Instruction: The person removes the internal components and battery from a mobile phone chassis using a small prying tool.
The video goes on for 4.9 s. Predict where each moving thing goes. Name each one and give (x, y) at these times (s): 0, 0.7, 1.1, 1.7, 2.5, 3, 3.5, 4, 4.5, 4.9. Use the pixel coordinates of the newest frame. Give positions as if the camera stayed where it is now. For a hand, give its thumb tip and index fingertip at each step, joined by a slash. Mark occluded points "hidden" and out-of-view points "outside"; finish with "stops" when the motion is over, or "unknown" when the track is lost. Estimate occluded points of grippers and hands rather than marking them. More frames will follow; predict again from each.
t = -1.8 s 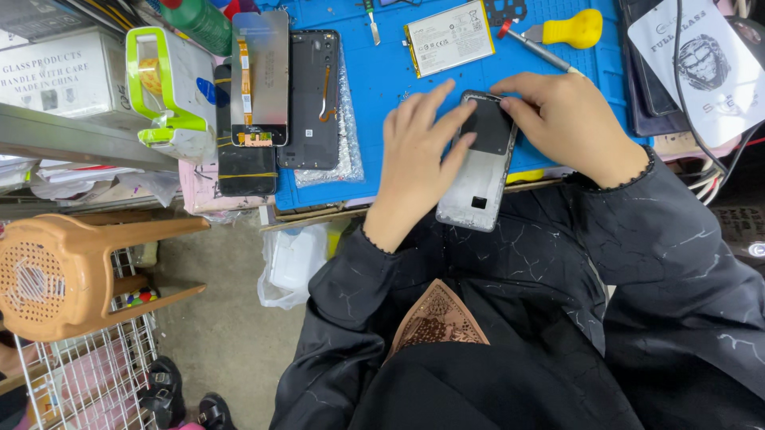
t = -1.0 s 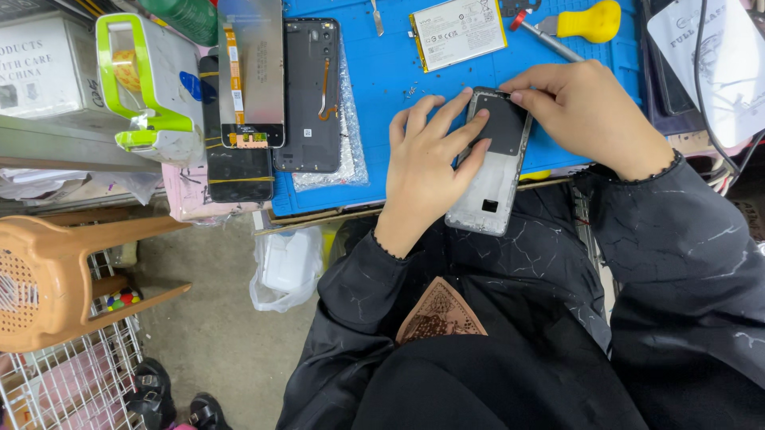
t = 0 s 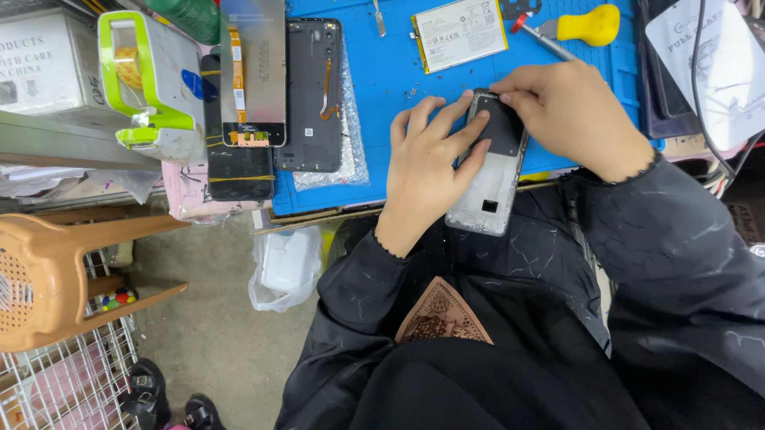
small thin metal prying blade: (494, 94) (482, 94) (511, 99) (499, 96) (490, 94) (494, 97) (490, 96) (491, 97) (485, 94) (481, 92)
right hand: (505, 94)/(494, 84) (500, 97)/(486, 90) (523, 110)/(513, 89) (511, 100)/(508, 91) (505, 98)/(503, 94) (506, 100)/(499, 89) (509, 99)/(495, 90) (506, 99)/(495, 92) (503, 98)/(498, 93) (498, 98)/(492, 94)

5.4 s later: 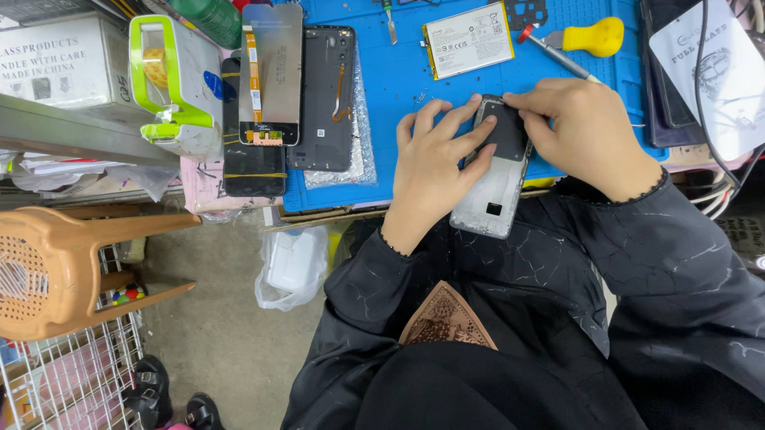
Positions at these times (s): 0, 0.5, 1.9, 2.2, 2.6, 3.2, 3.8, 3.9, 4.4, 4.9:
small thin metal prying blade: hidden hidden (506, 101) (503, 101) (499, 101) (494, 100) (499, 164) (500, 162) (510, 102) (510, 102)
left hand: (491, 152)/(492, 124) (491, 150)/(491, 122) (490, 153)/(491, 123) (488, 150)/(489, 122) (486, 153)/(489, 124) (486, 154)/(489, 125) (490, 164)/(491, 152) (486, 173)/(486, 157) (496, 146)/(494, 115) (495, 145)/(493, 116)
right hand: (527, 111)/(509, 100) (523, 114)/(505, 99) (523, 109)/(522, 104) (516, 109)/(510, 96) (514, 109)/(505, 100) (511, 108)/(504, 98) (514, 169)/(505, 158) (519, 170)/(506, 158) (526, 111)/(513, 94) (525, 113)/(513, 96)

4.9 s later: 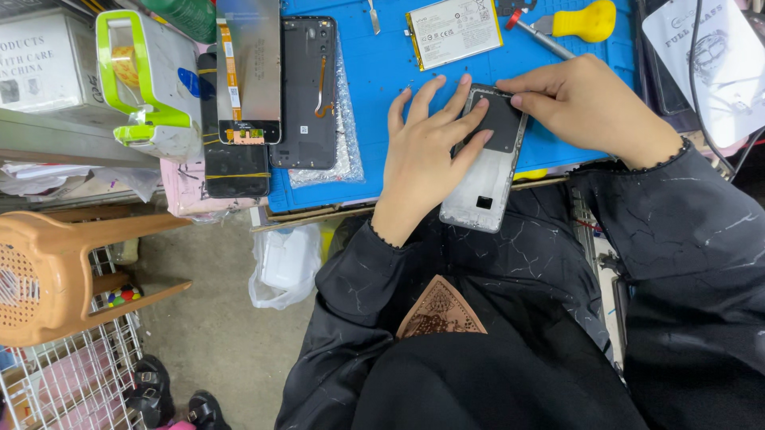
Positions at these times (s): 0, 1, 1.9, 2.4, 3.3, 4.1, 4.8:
small thin metal prying blade: (501, 92) (497, 92) (499, 92) (503, 92) (510, 78) stops
left hand: (486, 137)/(484, 106) (485, 136)/(482, 107) (486, 136)/(483, 107) (485, 136)/(483, 106) (491, 93)/(489, 86) (474, 92)/(484, 82) (486, 85)/(494, 74)

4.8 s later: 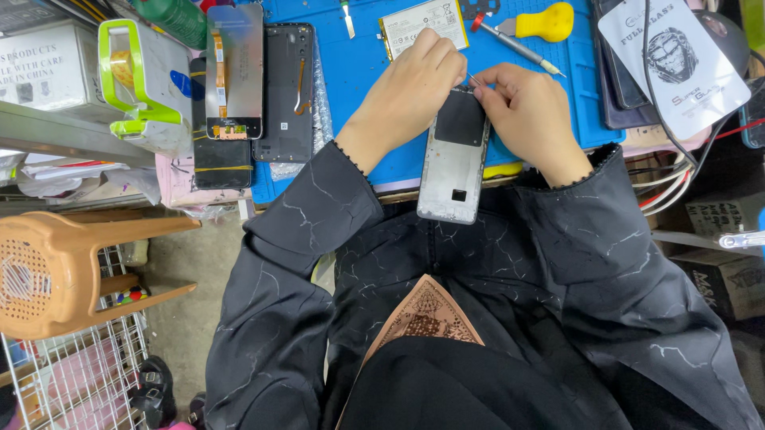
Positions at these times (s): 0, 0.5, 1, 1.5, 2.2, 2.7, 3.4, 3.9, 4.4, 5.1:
small thin metal prying blade: (473, 81) (475, 84) (472, 77) (464, 81) (439, 88) (441, 92) (441, 89) (449, 81) (452, 89) (438, 86)
left hand: (449, 86)/(454, 75) (464, 89)/(465, 81) (434, 72)/(418, 70) (428, 112)/(417, 74) (430, 121)/(424, 101) (430, 123)/(424, 102) (431, 119)/(425, 95) (429, 118)/(425, 95) (434, 127)/(438, 107) (433, 126)/(436, 104)
right hand: (478, 90)/(478, 83) (475, 91)/(478, 81) (475, 90)/(477, 82) (476, 89)/(469, 81) (449, 90)/(449, 87) (451, 90)/(454, 87) (449, 89)/(455, 85) (467, 86)/(461, 76) (468, 94)/(455, 80) (454, 88)/(441, 80)

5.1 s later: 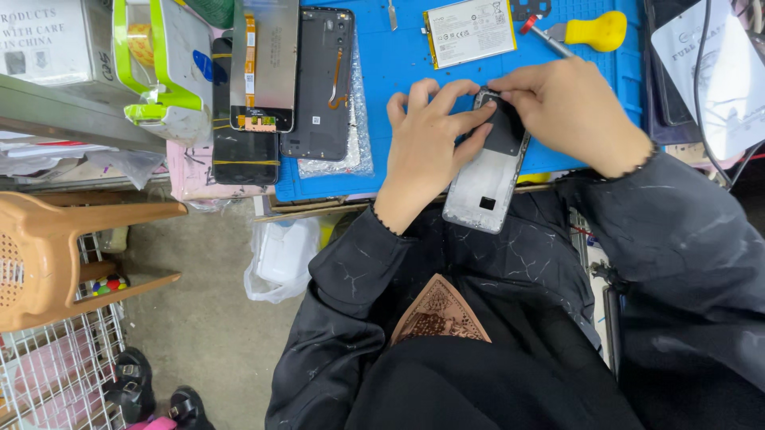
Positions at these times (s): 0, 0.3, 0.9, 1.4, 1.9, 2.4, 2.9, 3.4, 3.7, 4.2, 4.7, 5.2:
small thin metal prying blade: (491, 91) (489, 92) (557, 59) (540, 100) (525, 92) (552, 83) (549, 108) (548, 107) (546, 104) (530, 99) (538, 103) (525, 100)
left hand: (485, 132)/(491, 110) (486, 132)/(491, 112) (483, 135)/(492, 90) (543, 202)/(531, 136) (528, 197)/(539, 137) (523, 192)/(541, 138) (524, 190)/(537, 132) (520, 184)/(540, 130) (517, 185)/(537, 131) stops
right hand: (510, 94)/(495, 85) (509, 94)/(495, 85) (568, 78)/(556, 66) (551, 116)/(545, 97) (529, 100)/(533, 98) (561, 89)/(566, 88) (566, 118)/(554, 99) (567, 115)/(552, 102) (565, 116)/(549, 101) (562, 113)/(539, 96) (563, 110)/(543, 94) (551, 106)/(532, 91)

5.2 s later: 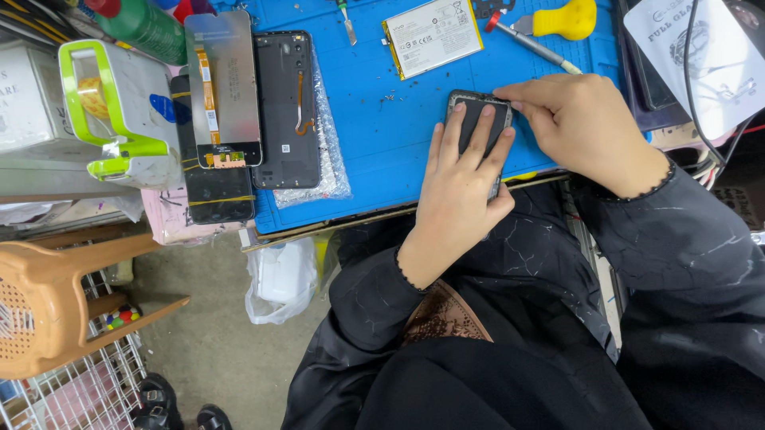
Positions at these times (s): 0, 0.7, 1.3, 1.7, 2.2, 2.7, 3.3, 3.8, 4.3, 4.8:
small thin metal prying blade: (497, 99) (492, 99) hidden hidden hidden hidden (566, 101) (522, 111) (514, 110) (512, 107)
left hand: (500, 187)/(509, 132) (500, 187)/(511, 131) (499, 186)/(511, 131) (500, 189)/(510, 132) (499, 187)/(509, 133) (501, 187)/(514, 133) (476, 186)/(493, 101) (494, 191)/(496, 135) (506, 174)/(501, 126) (504, 175)/(501, 128)
right hand: (525, 103)/(504, 90) (528, 109)/(500, 93) (530, 108)/(496, 93) (532, 101)/(506, 84) (523, 109)/(497, 93) (574, 79)/(573, 56) (584, 113)/(568, 94) (547, 126)/(528, 101) (533, 122)/(519, 103) (528, 116)/(516, 101)

